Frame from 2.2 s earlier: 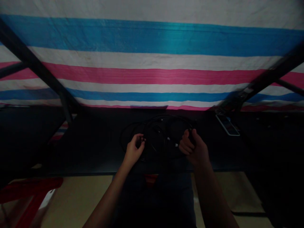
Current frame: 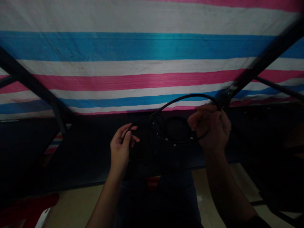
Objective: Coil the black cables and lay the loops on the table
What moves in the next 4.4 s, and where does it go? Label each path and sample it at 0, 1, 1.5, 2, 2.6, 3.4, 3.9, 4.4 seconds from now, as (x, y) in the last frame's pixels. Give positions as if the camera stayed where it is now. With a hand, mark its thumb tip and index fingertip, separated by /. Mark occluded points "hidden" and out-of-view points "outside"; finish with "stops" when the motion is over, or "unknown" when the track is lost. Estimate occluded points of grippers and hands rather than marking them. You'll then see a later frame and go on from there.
black cable with metal plugs: (178, 120) (213, 111) (201, 123) (196, 131) (184, 140) (160, 145) (146, 143) (181, 135)
left hand: (131, 131)/(130, 125) (124, 139)/(124, 134) (125, 140)/(124, 139) (127, 137)/(124, 132) (129, 134)/(128, 133) (142, 133)/(143, 136) (136, 133)/(139, 134) (128, 131)/(127, 129)
right hand: (217, 111)/(199, 108) (283, 106)/(249, 104) (248, 123)/(225, 120) (240, 129)/(223, 127) (215, 139)/(200, 136) (174, 138)/(163, 142) (146, 143)/(147, 132) (199, 124)/(189, 117)

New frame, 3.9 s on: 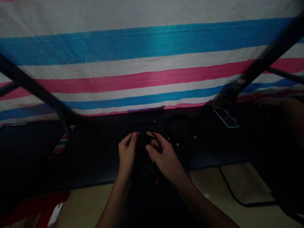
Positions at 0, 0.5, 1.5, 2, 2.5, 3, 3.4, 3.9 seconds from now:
black cable with metal plugs: (146, 144) (181, 137) (153, 115) (153, 116) (158, 118) (131, 146) (118, 146) (130, 137)
left hand: (136, 134)/(140, 135) (128, 131)/(128, 130) (141, 109)/(141, 113) (143, 113)/(144, 117) (148, 115)/(148, 119) (118, 139)/(120, 145) (99, 141)/(98, 145) (122, 133)/(120, 138)
right hand: (146, 145)/(147, 132) (201, 125)/(190, 118) (169, 103)/(159, 110) (149, 133)/(146, 131) (149, 139)/(149, 139) (150, 143)/(152, 146) (157, 134)/(155, 137) (162, 125)/(160, 127)

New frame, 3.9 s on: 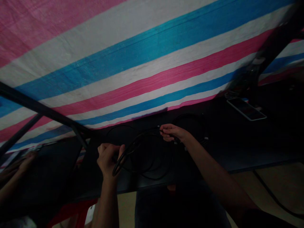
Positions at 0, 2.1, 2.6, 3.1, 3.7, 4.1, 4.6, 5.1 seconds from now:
black cable with metal plugs: (131, 149) (119, 170) (131, 170) (153, 158) (150, 158) (146, 158) (139, 156) (140, 159)
left hand: (122, 146)/(121, 152) (98, 145)/(107, 148) (120, 134)/(123, 141) (127, 142)/(129, 135) (145, 152)/(150, 142) unknown

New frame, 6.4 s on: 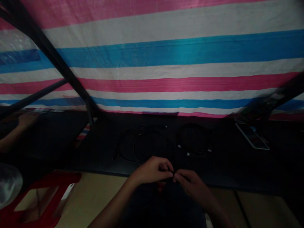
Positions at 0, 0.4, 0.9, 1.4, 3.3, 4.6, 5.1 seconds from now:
black cable with metal plugs: (143, 153) (142, 154) (141, 155) (140, 154) (149, 159) (145, 162) (154, 173)
left hand: (173, 176)/(175, 175) (170, 175)/(171, 177) (173, 178)/(178, 177) (172, 174)/(179, 175) (165, 153)/(158, 148) (165, 162)/(156, 159) (164, 163)/(155, 161)
right hand: (173, 174)/(175, 183) (182, 175)/(181, 186) (181, 176)/(188, 187) (178, 173)/(181, 183) (229, 206)/(230, 222) (196, 185)/(191, 186) (182, 191)/(183, 204)

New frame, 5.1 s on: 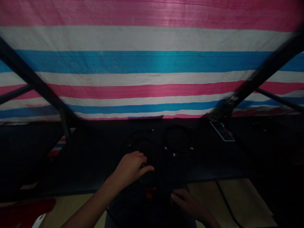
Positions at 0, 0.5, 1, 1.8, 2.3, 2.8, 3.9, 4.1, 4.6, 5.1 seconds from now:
black cable with metal plugs: (143, 181) (153, 187) (153, 197) (152, 207) (154, 200) (156, 193) (153, 203) (152, 202) (150, 210) (150, 208)
left hand: (151, 168)/(143, 167) (145, 178)/(135, 188) (143, 199)/(144, 211) (143, 208)/(149, 218) (143, 205)/(157, 211) (142, 193)/(150, 196) (142, 207)/(151, 209) (146, 205)/(154, 208) (148, 210)/(158, 215) (154, 207)/(164, 208)
right hand: (170, 194)/(173, 206) (171, 192)/(170, 213) (161, 195)/(160, 208) (157, 208)/(158, 216) (161, 199)/(161, 209) (166, 193)/(169, 203) (161, 201)/(161, 205) (158, 204)/(159, 210) (155, 213)/(153, 221) (154, 211)/(155, 218)

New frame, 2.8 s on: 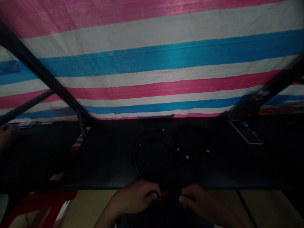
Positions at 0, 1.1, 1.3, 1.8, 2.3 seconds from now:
black cable with metal plugs: (169, 198) (166, 207) (164, 206) (163, 213) (163, 212)
left hand: (154, 197)/(163, 200) (154, 210)/(164, 213) (159, 209)/(167, 212) (161, 214)/(171, 221) (167, 211)/(178, 214)
right hand: (180, 198)/(183, 209) (174, 206)/(174, 209) (171, 208)/(172, 215) (168, 218)/(166, 225) (167, 215)/(168, 223)

